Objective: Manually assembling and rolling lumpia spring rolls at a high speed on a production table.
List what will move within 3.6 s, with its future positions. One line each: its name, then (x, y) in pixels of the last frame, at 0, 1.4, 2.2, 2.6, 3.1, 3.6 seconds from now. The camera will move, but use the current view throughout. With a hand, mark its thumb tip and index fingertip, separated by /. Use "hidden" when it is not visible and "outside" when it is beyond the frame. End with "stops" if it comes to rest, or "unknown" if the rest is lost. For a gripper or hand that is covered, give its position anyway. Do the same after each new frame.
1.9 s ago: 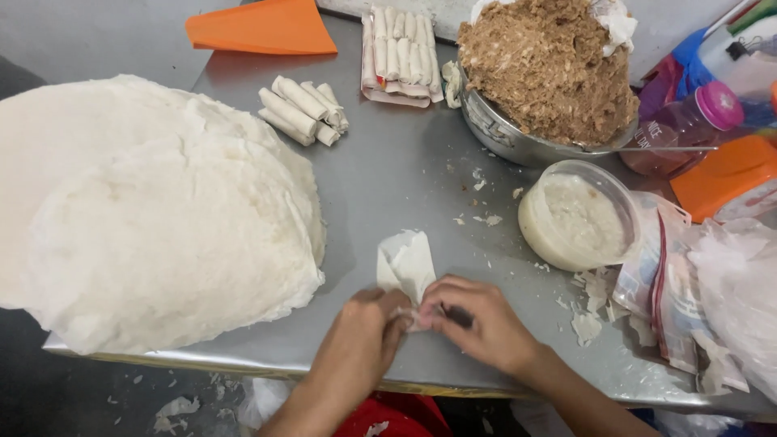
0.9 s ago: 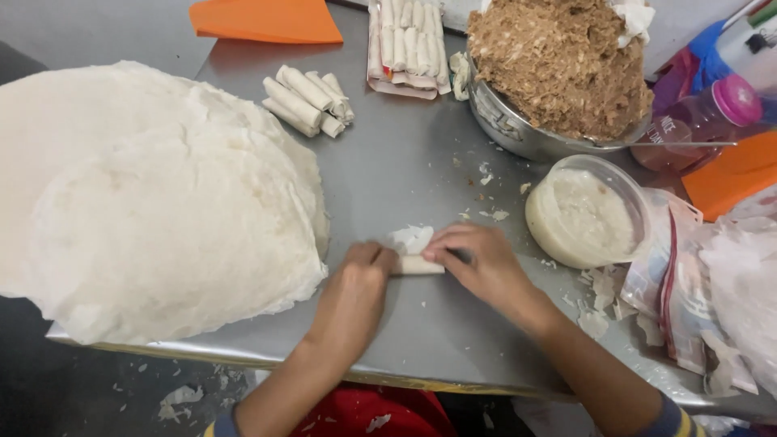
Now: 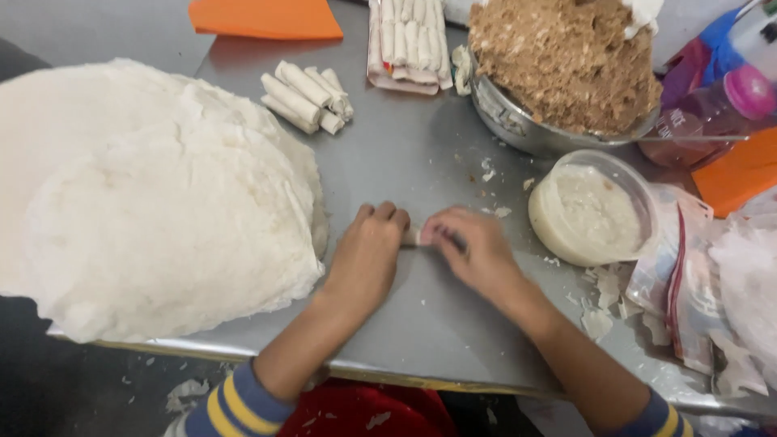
rolled lumpia: (413, 238) hidden (416, 170) stops
round lumpia wrapper: hidden hidden hidden hidden (457, 347) (462, 291)
thin bunch of lumpia wrappers: (176, 228) (176, 228) (176, 228) (170, 220) (451, 353) (458, 295)
left hand: (387, 241)/(398, 232) (437, 243)/(443, 205) (390, 233)/(408, 208) (160, 219)/(47, 155) (435, 341)/(406, 332) (400, 341)/(408, 328)
right hand: (426, 235)/(420, 233) (500, 259)/(485, 246) (495, 244)/(481, 234) (604, 136)/(598, 111) (481, 319)/(476, 258) (403, 345)/(410, 325)

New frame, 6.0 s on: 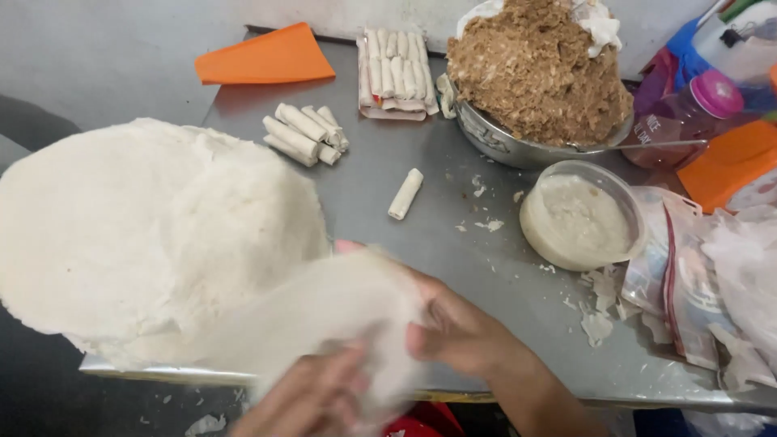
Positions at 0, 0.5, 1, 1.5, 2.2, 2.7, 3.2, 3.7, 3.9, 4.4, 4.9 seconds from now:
round lumpia wrapper: (370, 316) (455, 297) (429, 313) (431, 319) (424, 319) stops
metal fork: (637, 146) (637, 146) (637, 146) (637, 146) (684, 82) (647, 118) (483, 323) (481, 331) (478, 334) (468, 314) (613, 144)
portion of brown meat filling: hidden hidden hidden hidden hidden (604, 125) (440, 351) (425, 349) (425, 352) (431, 348) (433, 352)
right hand: (414, 317)/(350, 266) (518, 265)/(513, 227) (598, 220)/(562, 236) (404, 313)/(421, 291) (702, 83)/(721, 98) (658, 118)/(657, 117) (479, 322)/(480, 329) (477, 325)/(477, 335) (472, 330)/(469, 335) (467, 320)/(467, 324) (628, 177)/(605, 171)

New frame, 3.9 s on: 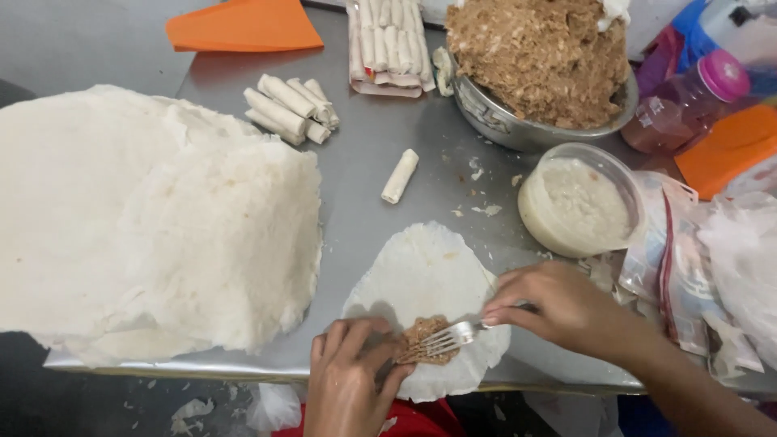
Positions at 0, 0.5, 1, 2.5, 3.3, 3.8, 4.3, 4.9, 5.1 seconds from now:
round lumpia wrapper: (426, 310) (426, 310) (426, 310) (415, 306) (426, 298) (430, 280) (424, 266) (424, 247) (421, 236)
metal fork: (486, 324) (474, 302) (635, 125) (654, 127) stops
left hand: (414, 365)/(403, 344) (434, 357)/(427, 305) (408, 409)/(415, 338) (390, 358)/(383, 346) (410, 315)/(426, 295) (420, 302)/(436, 283) (396, 270)/(404, 257) (398, 257)/(409, 247) (395, 243)/(404, 238)
right hand: (477, 318)/(473, 323) (471, 307)/(469, 311) (642, 160)/(618, 153) (479, 352)/(455, 345) (433, 299)/(429, 298) (440, 280)/(438, 280) (434, 249)/(431, 256) (438, 237)/(428, 241) (436, 227)/(429, 231)

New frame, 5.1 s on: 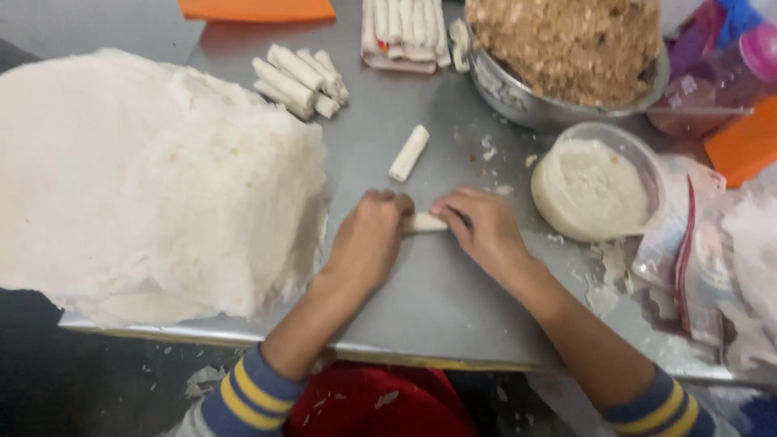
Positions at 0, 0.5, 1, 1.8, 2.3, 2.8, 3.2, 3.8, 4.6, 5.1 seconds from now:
round lumpia wrapper: (422, 223) (430, 203) (404, 157) stops
torn lumpia wrapper: hidden hidden hidden (436, 279) (452, 275) (434, 304) (421, 322) (470, 343) (468, 313) (462, 252)
thin bunch of lumpia wrappers: (228, 212) (228, 212) (245, 219) (431, 278) (446, 278) (422, 310) (401, 334) (407, 357) (275, 267) (153, 192)
left hand: (396, 230)/(405, 224) (427, 211)/(421, 195) (294, 190)/(253, 133) (380, 306)/(380, 286) (397, 325)/(393, 292) (382, 327)/(401, 320) (374, 320)/(389, 282) (363, 332)/(358, 315) (182, 228)/(186, 226) (221, 198)/(134, 128)
right hand: (438, 215)/(431, 218) (451, 197)/(443, 191) (462, 202)/(451, 194) (469, 277)/(475, 246) (411, 313)/(413, 319) (406, 321)/(420, 308) (426, 322)/(433, 320) (464, 298)/(458, 299) (505, 305)/(498, 307) (503, 260)/(491, 228)

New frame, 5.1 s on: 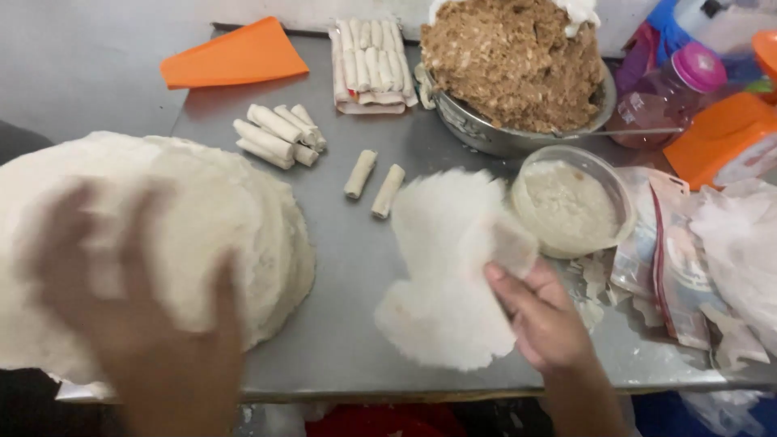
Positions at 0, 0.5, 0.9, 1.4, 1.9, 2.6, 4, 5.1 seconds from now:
torn lumpia wrapper: (452, 269) (430, 260) (417, 302) (418, 302) (415, 309) (415, 309) (415, 309) (414, 280)
metal fork: (619, 132) (619, 132) (619, 132) (619, 132) (609, 127) (599, 121) (454, 319) (610, 110)
portion of brown meat filling: hidden hidden hidden hidden hidden (547, 119) (431, 348) (414, 310)
left hand: (219, 243)/(136, 189) (445, 313)/(441, 283) (450, 365)/(433, 340) (447, 369)/(450, 367) (453, 378)/(457, 355) (442, 389)/(451, 360) (419, 358)/(411, 331) (377, 318)/(391, 311)
right hand: (491, 274)/(477, 243) (575, 186)/(557, 184) (542, 196)/(532, 180) (412, 324)/(372, 311) (564, 128)/(583, 130) (576, 115)/(580, 121) (455, 310)/(459, 322) (434, 313)/(418, 298)

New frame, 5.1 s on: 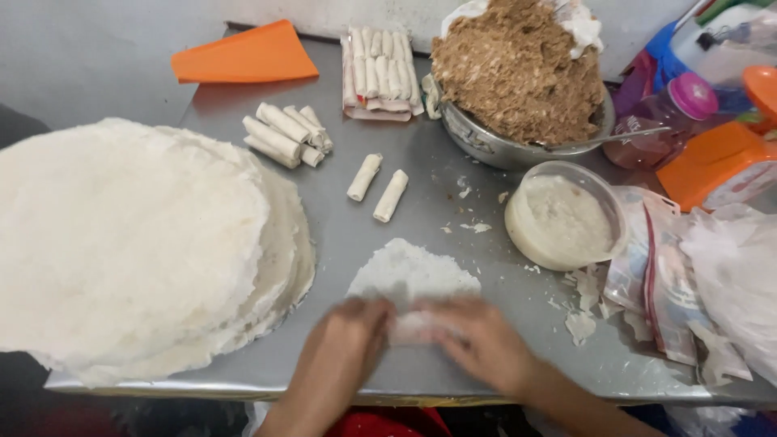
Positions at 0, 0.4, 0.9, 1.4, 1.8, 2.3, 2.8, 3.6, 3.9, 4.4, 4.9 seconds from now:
torn lumpia wrapper: (412, 297) (410, 306) (408, 307) (393, 305) (405, 293) (405, 298) (396, 294) (404, 287) (406, 269) (414, 255) (403, 238)
portion of brown meat filling: (410, 328) (408, 344) (407, 335) hidden hidden hidden hidden hidden hidden hidden hidden
left hand: (373, 334)/(387, 327) (389, 355)/(393, 349) (364, 365)/(369, 331) (398, 351)/(404, 321) (393, 307)/(390, 292) (381, 305)/(387, 299) (361, 292)/(354, 267) (389, 297)/(395, 283) (382, 267)/(385, 258) (400, 257)/(406, 248) (400, 213)/(398, 194)
right hand: (431, 332)/(415, 316) (421, 348)/(418, 341) (452, 345)/(441, 331) (414, 333)/(401, 310) (407, 306)/(405, 307) (412, 316)/(412, 306) (407, 297)/(404, 300) (415, 287)/(414, 284) (415, 256)/(412, 262) (419, 243)/(414, 244) (449, 220)/(439, 213)

